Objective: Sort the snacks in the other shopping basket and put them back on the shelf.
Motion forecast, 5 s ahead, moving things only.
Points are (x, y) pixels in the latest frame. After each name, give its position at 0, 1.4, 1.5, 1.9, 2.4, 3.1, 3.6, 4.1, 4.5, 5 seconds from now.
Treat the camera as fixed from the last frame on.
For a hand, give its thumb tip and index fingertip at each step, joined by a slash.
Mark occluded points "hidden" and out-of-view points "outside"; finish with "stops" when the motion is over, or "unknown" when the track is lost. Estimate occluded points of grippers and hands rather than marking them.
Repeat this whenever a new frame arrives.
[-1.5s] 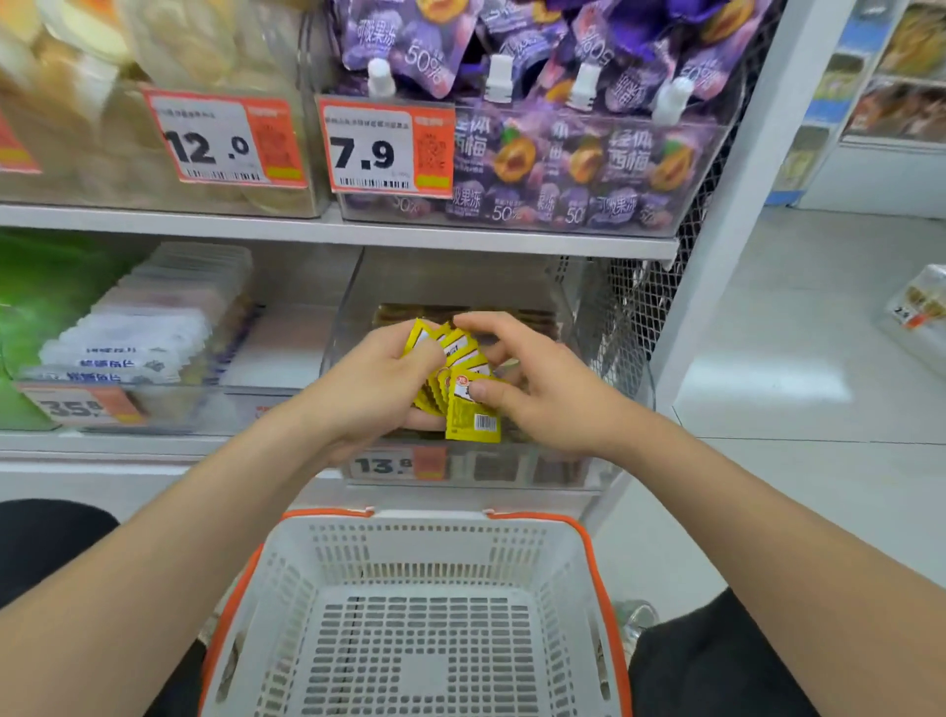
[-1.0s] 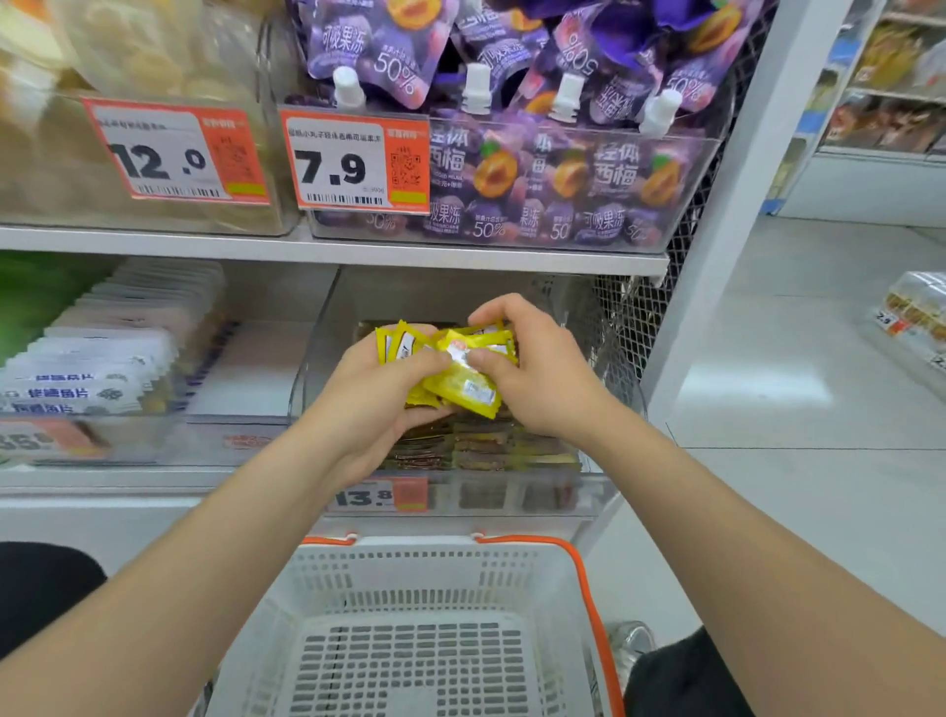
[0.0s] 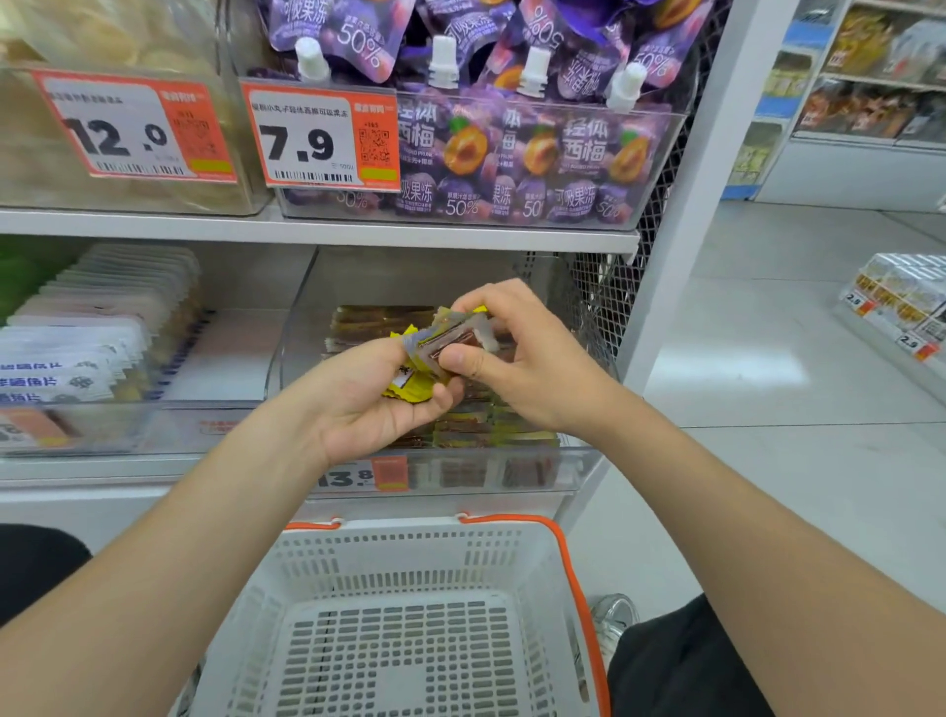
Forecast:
bunch of yellow snack packets: (411, 377) (439, 407) (437, 403) (431, 389) (436, 388) (465, 392) (515, 383) (534, 348) (562, 381) (533, 441)
small clear-backed brown snack packet: (451, 339) (478, 427) (479, 427) (480, 435) (509, 413) (529, 464) hidden hidden hidden hidden
left hand: (445, 344)/(472, 337) (447, 440)/(461, 410) (449, 439)/(462, 407) (455, 423)/(466, 408) (476, 413)/(468, 409) (465, 404)/(499, 396) (498, 378)/(503, 353) (504, 369)/(515, 384) (511, 449)/(510, 442) (493, 431)/(488, 435)
right hand: (440, 357)/(448, 327) (459, 444)/(472, 434) (459, 443)/(475, 432) (461, 444)/(460, 444) (483, 409)/(486, 403) (525, 473)/(548, 427) (529, 370)/(530, 362) (547, 360)/(548, 356) (565, 394)/(553, 371) (538, 450)/(542, 427)

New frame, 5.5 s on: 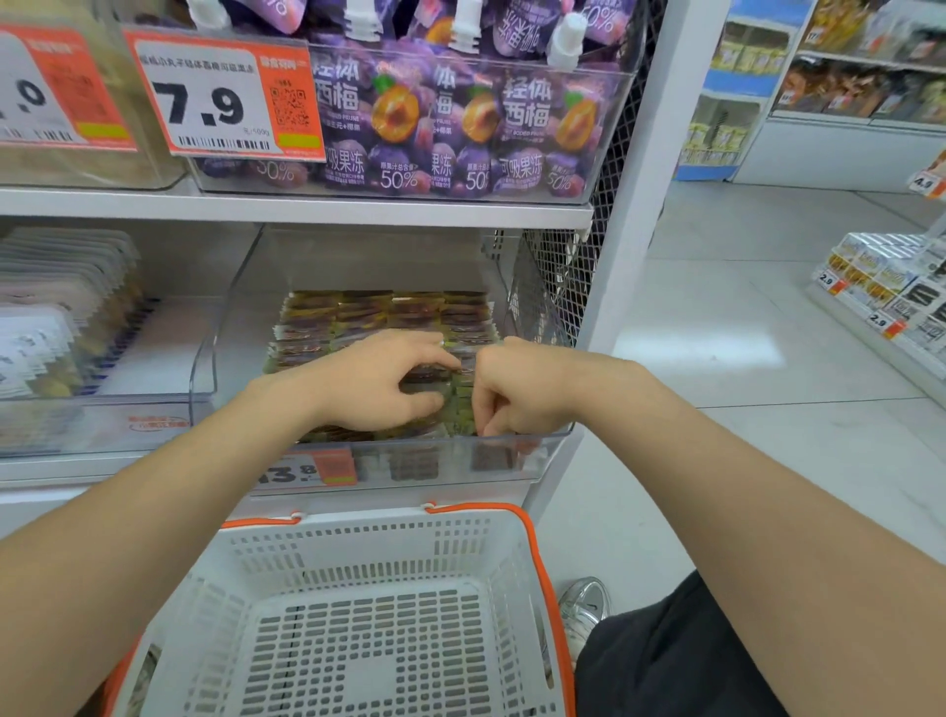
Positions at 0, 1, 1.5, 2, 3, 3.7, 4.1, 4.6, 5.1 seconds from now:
left hand: (442, 403)/(461, 364) (439, 436)/(439, 440) (428, 438)/(435, 440) (427, 438)/(419, 441) (424, 389)/(411, 340) (424, 378)/(424, 342) (427, 378)/(417, 346) (429, 379)/(408, 360) (385, 358)/(354, 312)
right hand: (503, 428)/(503, 435) (507, 417)/(501, 433) (506, 422)/(497, 436) (483, 424)/(495, 420) (440, 379)/(467, 337) (435, 359)/(438, 340) (435, 359)/(438, 345) (442, 349)/(441, 337) (415, 356)/(453, 319)

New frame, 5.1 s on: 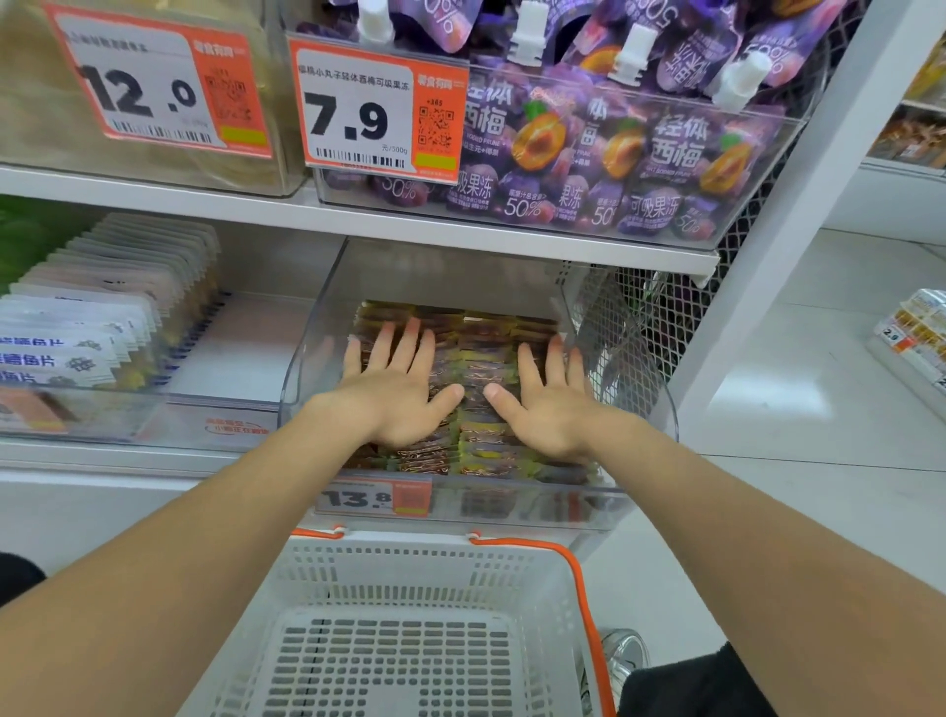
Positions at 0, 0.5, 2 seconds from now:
clear plastic snack bin: (466, 396) (466, 396) (463, 358)
left hand: (459, 382)/(429, 329) (456, 372)/(424, 326) (421, 411)/(414, 398)
right hand: (491, 384)/(527, 347) (469, 359)/(490, 319) (532, 416)/(524, 416)

